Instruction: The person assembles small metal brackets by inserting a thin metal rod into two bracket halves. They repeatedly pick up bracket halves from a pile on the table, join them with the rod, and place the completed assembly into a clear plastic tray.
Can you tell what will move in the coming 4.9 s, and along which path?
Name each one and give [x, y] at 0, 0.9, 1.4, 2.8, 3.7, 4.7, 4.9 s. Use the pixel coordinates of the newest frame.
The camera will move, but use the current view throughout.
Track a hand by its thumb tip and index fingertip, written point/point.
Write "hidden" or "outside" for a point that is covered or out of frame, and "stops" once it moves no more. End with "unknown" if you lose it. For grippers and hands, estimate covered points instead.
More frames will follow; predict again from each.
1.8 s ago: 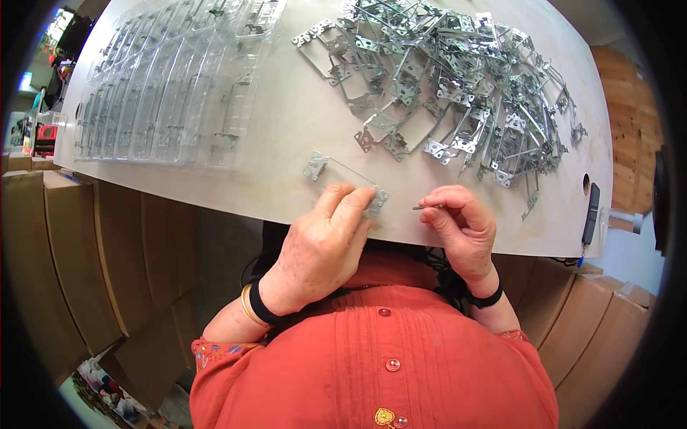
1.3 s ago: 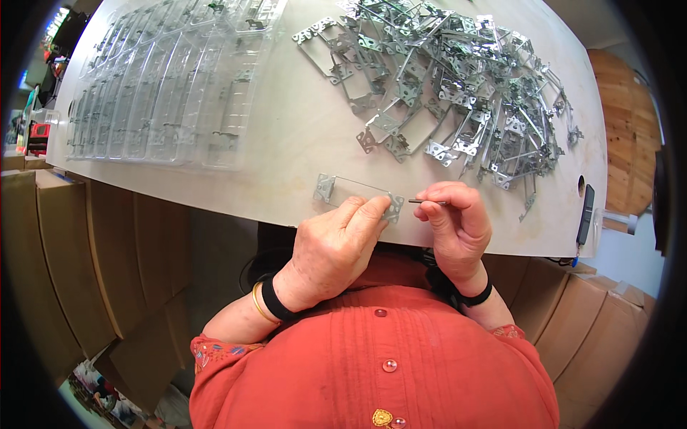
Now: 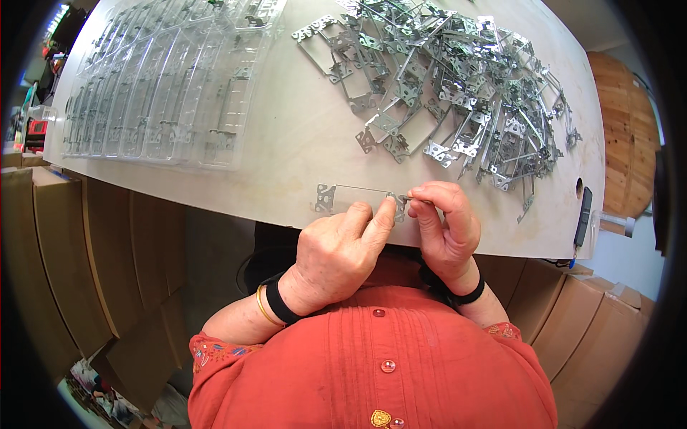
thin metal rod: [416, 199] [417, 199] [418, 201] [419, 215] [413, 219] stops
right hand: [410, 203]/[417, 192] [408, 205]/[417, 197] [407, 204]/[417, 197] [413, 218]/[420, 207] [409, 219]/[416, 213] [401, 219]/[414, 213] [400, 220]/[412, 213]

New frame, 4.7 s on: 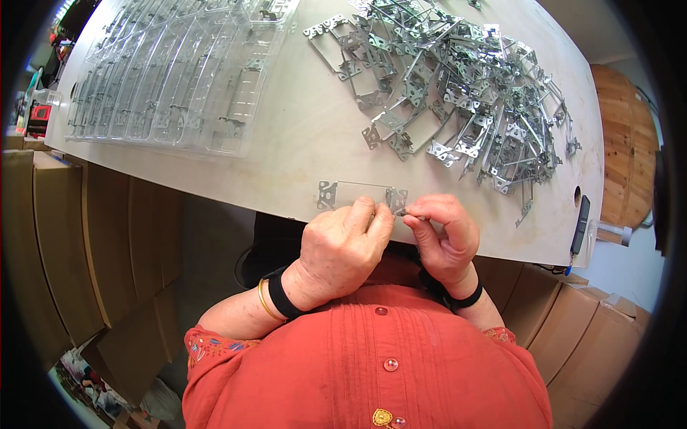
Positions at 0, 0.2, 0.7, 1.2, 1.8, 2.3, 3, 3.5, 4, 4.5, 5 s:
rectangular metal bracket: [362, 197] [362, 197] [362, 198] [363, 198] [377, 199] [368, 195] [390, 197] stops
thin metal rod: [412, 214] [411, 214] [411, 216] [415, 218] [430, 205] [428, 203] [438, 189] [438, 187] [429, 185] stops
left hand: [383, 219]/[383, 208] [383, 218]/[383, 208] [382, 220]/[384, 209] [382, 218]/[381, 213] [363, 235]/[379, 223] [374, 238]/[375, 223] [368, 227]/[379, 206] [363, 218]/[376, 185] stops
right hand: [403, 216]/[415, 211] [402, 217]/[413, 210] [402, 219]/[414, 212] [407, 220]/[421, 213] [423, 208]/[435, 200] [421, 206]/[433, 198] [431, 194]/[440, 185] [437, 190]/[443, 180] [433, 186]/[439, 178] [429, 185]/[436, 180] [427, 184]/[434, 179]

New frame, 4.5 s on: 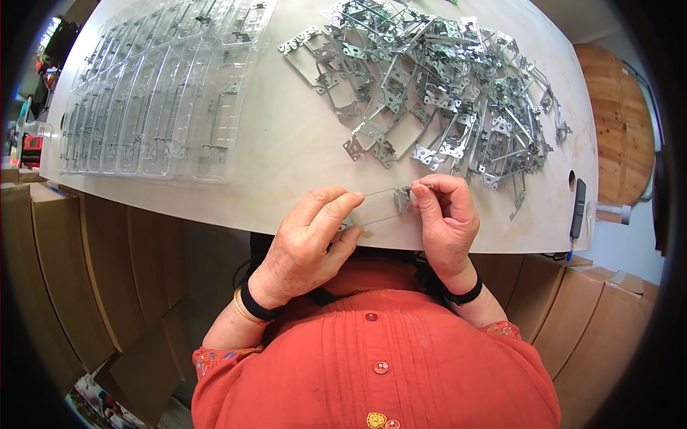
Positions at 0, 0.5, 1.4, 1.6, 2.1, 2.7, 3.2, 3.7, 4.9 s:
thin metal rod: [416, 188] [415, 187] [412, 186] [413, 188] [420, 197] [421, 196] [420, 195] [418, 197] [428, 200]
left hand: [350, 230]/[360, 197] [351, 229]/[361, 197] [350, 229]/[360, 197] [349, 228]/[359, 196] [349, 226]/[356, 194] [350, 226]/[357, 194] [351, 226]/[357, 194] [350, 226]/[357, 194] [364, 225]/[359, 219]
right hand: [416, 189]/[423, 183] [415, 188]/[421, 183] [414, 189]/[420, 182] [419, 188]/[424, 181] [419, 198]/[426, 192] [416, 197]/[425, 191] [414, 197]/[423, 191] [413, 198]/[422, 193] [428, 199]/[435, 192]

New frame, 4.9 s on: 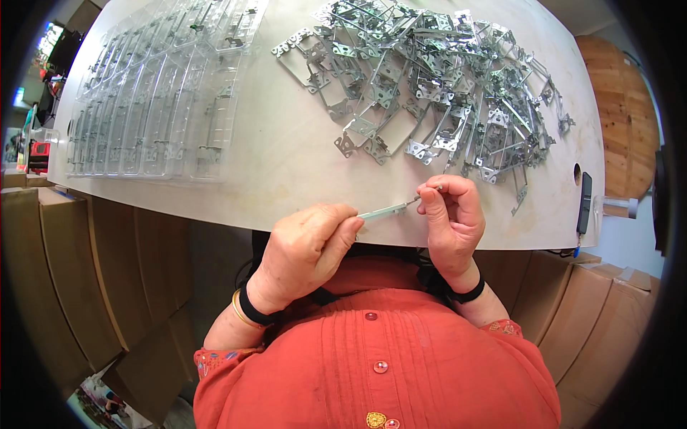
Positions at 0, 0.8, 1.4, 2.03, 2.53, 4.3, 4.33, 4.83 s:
left hand: [358, 221]/[353, 216] [351, 219]/[347, 195] [360, 212]/[353, 197] [368, 211]/[363, 201] [359, 222]/[357, 210] [132, 41]/[128, 47] [133, 41]/[130, 47] [135, 42]/[135, 50]
right hand: [424, 194]/[432, 188] [426, 191]/[433, 187] [442, 203]/[444, 202] [445, 196]/[447, 195] [458, 194]/[463, 196] stops

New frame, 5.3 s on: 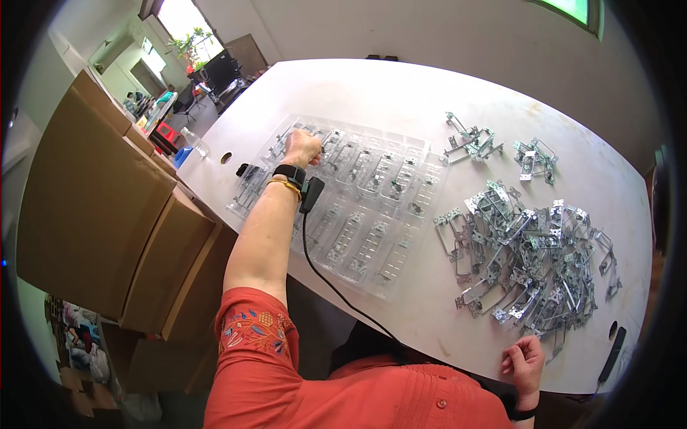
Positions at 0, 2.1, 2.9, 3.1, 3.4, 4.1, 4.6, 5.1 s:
left hand: [314, 145]/[319, 148] [314, 151]/[318, 156] [447, 346]/[436, 337] [456, 345]/[441, 340] stops
right hand: [514, 345]/[517, 348] [513, 345]/[517, 346] [515, 345]/[516, 348] [516, 349]/[517, 350] [516, 351]/[518, 352] [522, 351]/[522, 353] stops

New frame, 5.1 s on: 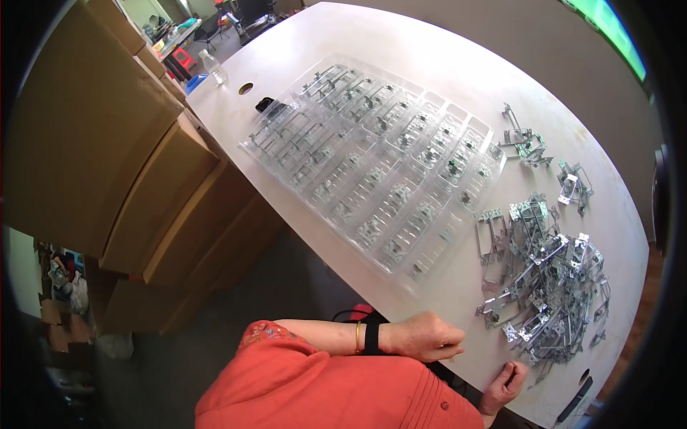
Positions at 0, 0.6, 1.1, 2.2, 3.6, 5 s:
rectangular metal bracket: hidden hidden [508, 313] [510, 314] [447, 331] [459, 332]
left hand: [458, 353]/[442, 343] [456, 339]/[440, 340] [493, 329]/[485, 330] [500, 324]/[501, 319] [439, 319]/[431, 317] [431, 354]/[451, 335]
right hand: [511, 365]/[509, 366] [499, 365]/[503, 365] [490, 370]/[498, 370] [487, 373]/[494, 372] [491, 368]/[497, 368] [498, 364]/[503, 365]

